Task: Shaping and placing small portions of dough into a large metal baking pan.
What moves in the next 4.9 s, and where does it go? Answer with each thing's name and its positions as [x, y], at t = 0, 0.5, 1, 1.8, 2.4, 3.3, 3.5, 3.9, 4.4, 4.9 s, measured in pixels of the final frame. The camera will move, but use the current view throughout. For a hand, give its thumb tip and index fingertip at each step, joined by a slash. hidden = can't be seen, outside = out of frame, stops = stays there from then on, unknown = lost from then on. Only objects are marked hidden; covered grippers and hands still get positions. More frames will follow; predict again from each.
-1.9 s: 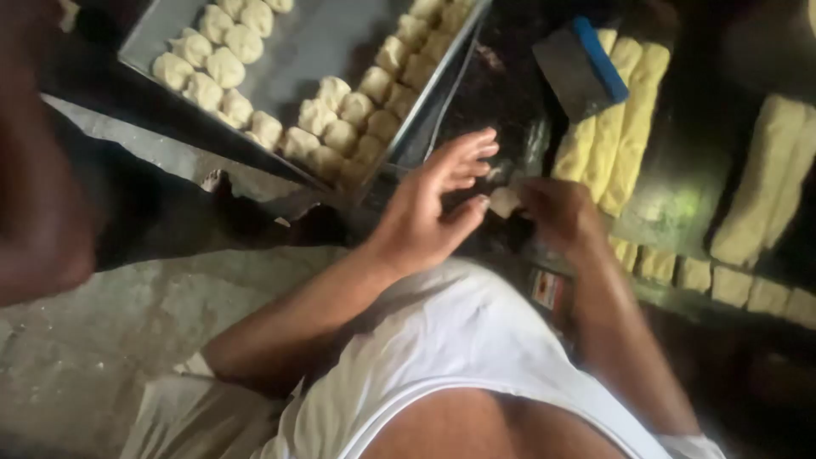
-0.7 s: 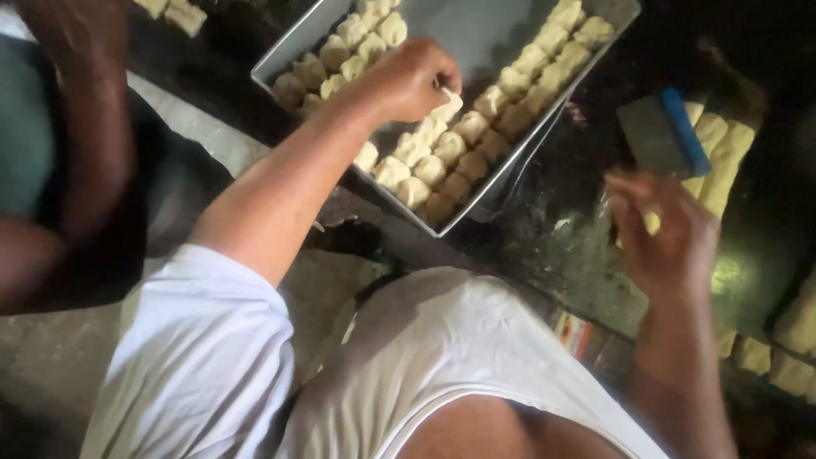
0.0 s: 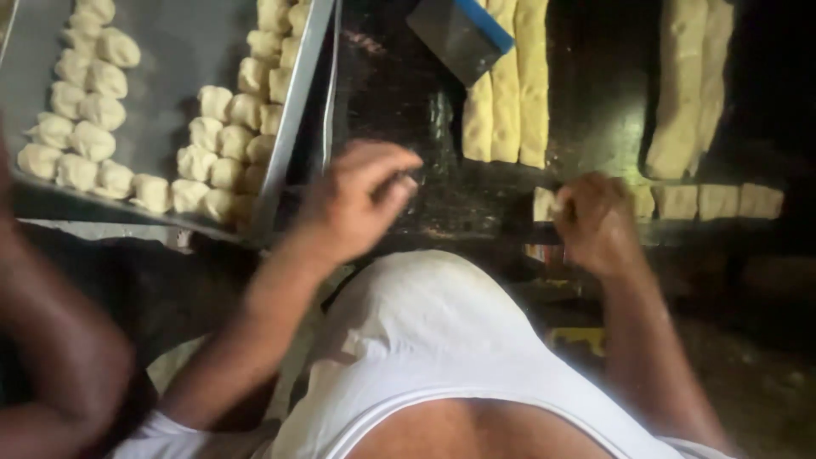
small dough piece: [547, 204] [484, 220] [506, 215] [474, 221] [445, 236] [451, 245] [451, 227] [435, 224] [135, 41] [219, 60]
left hand: [409, 183]/[413, 161] [473, 226]/[478, 212] [494, 224]/[496, 206] [475, 225]/[464, 224] [455, 245]/[442, 236] [458, 249]/[451, 232] [440, 246]/[411, 187] [279, 235]/[262, 200] [142, 127]/[108, 99] [202, 43]/[206, 54]
right hand: [560, 205]/[564, 194] [713, 180]/[712, 171] [701, 151]/[698, 147] [488, 214]/[492, 194] [460, 212]/[454, 187] [474, 238]/[465, 212] [467, 232]/[463, 213] [437, 227]/[435, 201] [173, 31]/[165, 9] [329, 113]/[323, 106]

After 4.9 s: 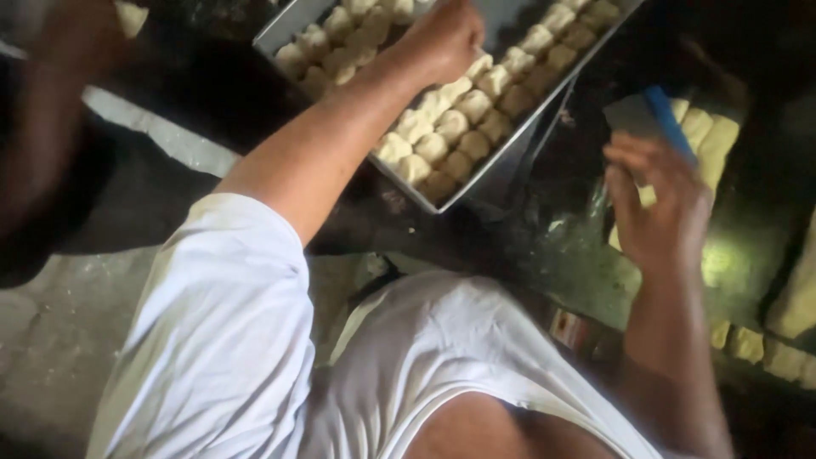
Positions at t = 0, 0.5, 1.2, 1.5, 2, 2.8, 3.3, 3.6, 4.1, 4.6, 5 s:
small dough piece: [718, 334] [670, 315] [603, 288] [602, 294] [602, 292] [614, 290] [606, 292] [646, 301] [636, 306] [637, 300] [594, 287]
left hand: [466, 41]/[463, 51] [560, 63]/[584, 30] [633, 305]/[640, 296] [632, 311]/[636, 300] [631, 307]/[636, 296] [638, 326]/[645, 313] [625, 290]/[629, 296] [657, 324]/[662, 320] [648, 323]/[660, 316] [635, 306]/[636, 299] [603, 288]/[612, 239]
right hand: [610, 167]/[610, 159] [803, 344]/[795, 331] outside outside outside [646, 293]/[668, 281] [622, 328]/[639, 311] [662, 302]/[664, 295] [663, 321]/[672, 326] [674, 317]/[678, 306] [624, 283]/[622, 275]

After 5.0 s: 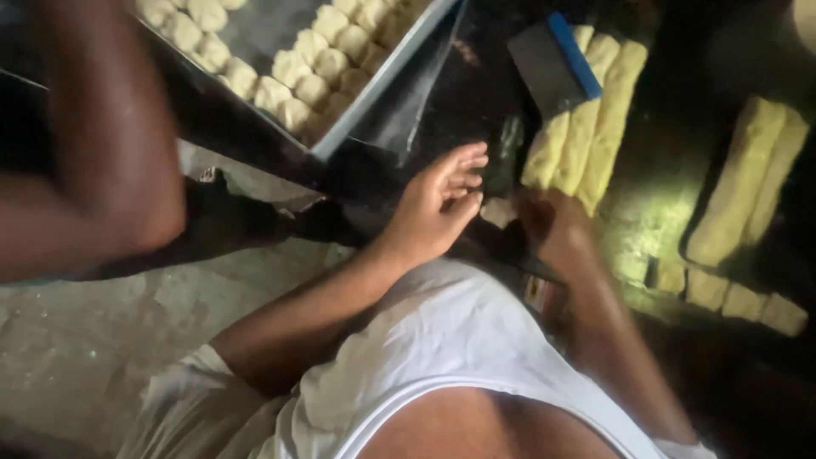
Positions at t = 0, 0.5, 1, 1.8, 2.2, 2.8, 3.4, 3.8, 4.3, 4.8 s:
small dough piece: [498, 212] [407, 159] outside outside hidden hidden hidden hidden hidden hidden
small dough piece: [669, 277] [669, 277] hidden hidden hidden [536, 226] [489, 211] [488, 202] [499, 202] [480, 191]
left hand: [476, 192]/[478, 138] [269, 74]/[262, 31] outside outside outside [560, 231]/[566, 222] [506, 225]/[515, 200] [499, 216]/[501, 185] [502, 219]/[503, 212] [481, 183]/[488, 166]
right hand: [522, 201]/[521, 193] [406, 153]/[410, 134] outside [618, 210]/[621, 204] [734, 255]/[732, 238] [584, 247]/[586, 234] [749, 216]/[745, 206] [688, 263]/[690, 245] [500, 202]/[501, 191] [491, 215]/[496, 211]

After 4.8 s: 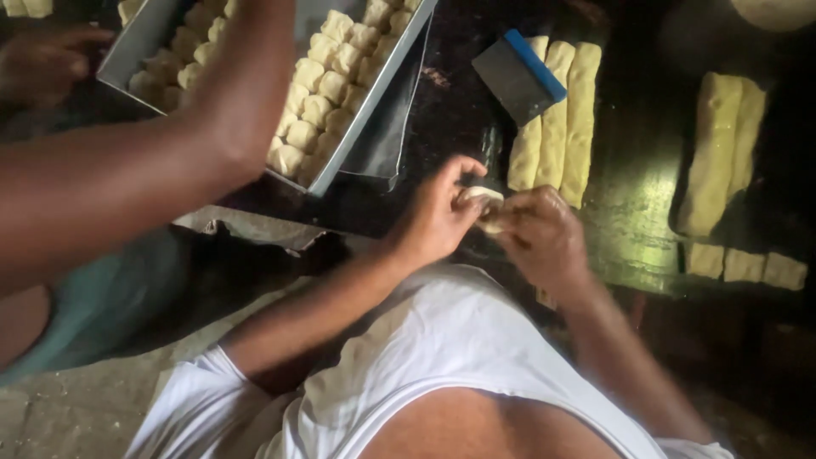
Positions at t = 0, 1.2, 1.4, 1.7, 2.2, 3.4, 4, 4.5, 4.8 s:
small dough piece: [482, 207] [492, 218] [479, 217] [467, 210] outside hidden hidden hidden hidden
small dough piece: [704, 260] [704, 260] [704, 260] [704, 260] [704, 260] [704, 260] [562, 269] [544, 252] [552, 249]
left hand: [485, 201]/[489, 185] [492, 222]/[486, 190] [468, 208]/[459, 152] [365, 179]/[362, 134] [226, 169]/[207, 137] [325, 196]/[331, 176] [579, 271]/[586, 248] [572, 256]/[572, 244] [576, 274]/[571, 251]
right hand: [498, 229]/[503, 225] [504, 227]/[498, 201] [493, 218]/[493, 207] [474, 211]/[476, 190] outside [720, 201]/[718, 194] [599, 265]/[601, 252] [586, 270]/[586, 259] [594, 258]/[593, 247]

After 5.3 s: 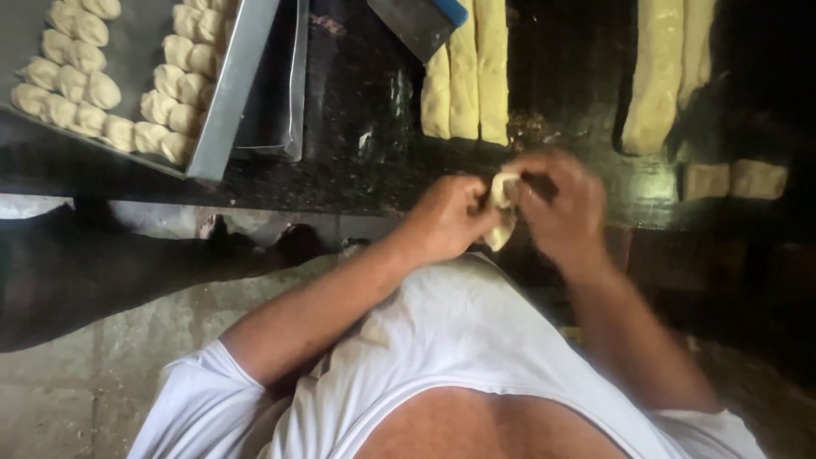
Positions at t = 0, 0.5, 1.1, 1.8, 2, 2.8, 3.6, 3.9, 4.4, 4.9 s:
small dough piece: [502, 204] [492, 188] [463, 195] outside outside outside stops
small dough piece: [705, 181] [705, 181] [705, 181] hidden hidden hidden [703, 197] [531, 234] [468, 199] [496, 202]
left hand: [505, 215]/[503, 176] [488, 192]/[490, 177] [341, 190]/[327, 141] [133, 183]/[115, 152] [109, 183]/[89, 153] [111, 181]/[97, 161] [352, 186]/[367, 163] [457, 219]/[472, 176] [457, 188]/[476, 185] [489, 219]/[478, 191]
right hand: [514, 187]/[521, 167] [501, 202]/[495, 186] [482, 187]/[474, 164] outside outside outside [715, 199]/[721, 180] [548, 226]/[555, 206] [463, 225]/[474, 202] [513, 197]/[513, 184]

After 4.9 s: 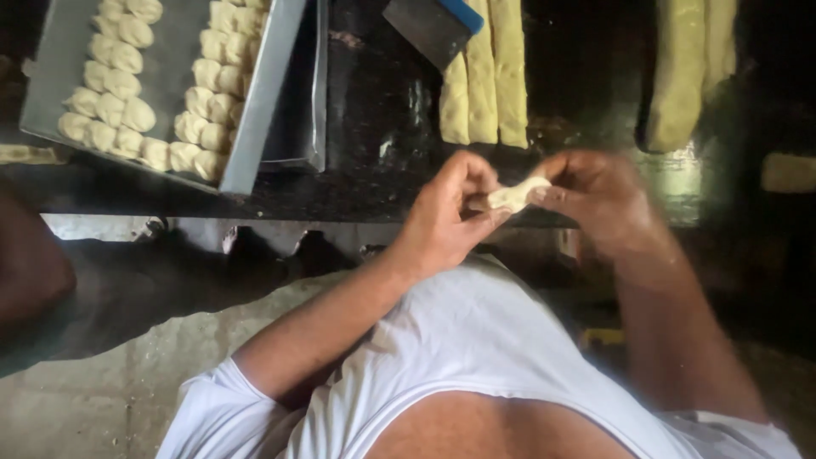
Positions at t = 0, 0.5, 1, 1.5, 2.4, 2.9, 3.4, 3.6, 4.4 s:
small dough piece: [515, 195] [499, 188] [469, 186] [458, 182] [419, 183] [395, 176] outside hidden hidden
left hand: [510, 208]/[499, 183] [502, 204]/[510, 190] [469, 193]/[477, 172] [464, 189]/[467, 166] [397, 183]/[358, 121] [224, 185]/[202, 142] [129, 206]/[107, 177] [119, 222]/[93, 194] [102, 212]/[84, 186]
right hand: [533, 189]/[532, 177] [515, 226]/[520, 215] [722, 92]/[720, 74] [556, 201]/[549, 178] [430, 172]/[425, 157] [392, 188]/[389, 158] outside outside outside

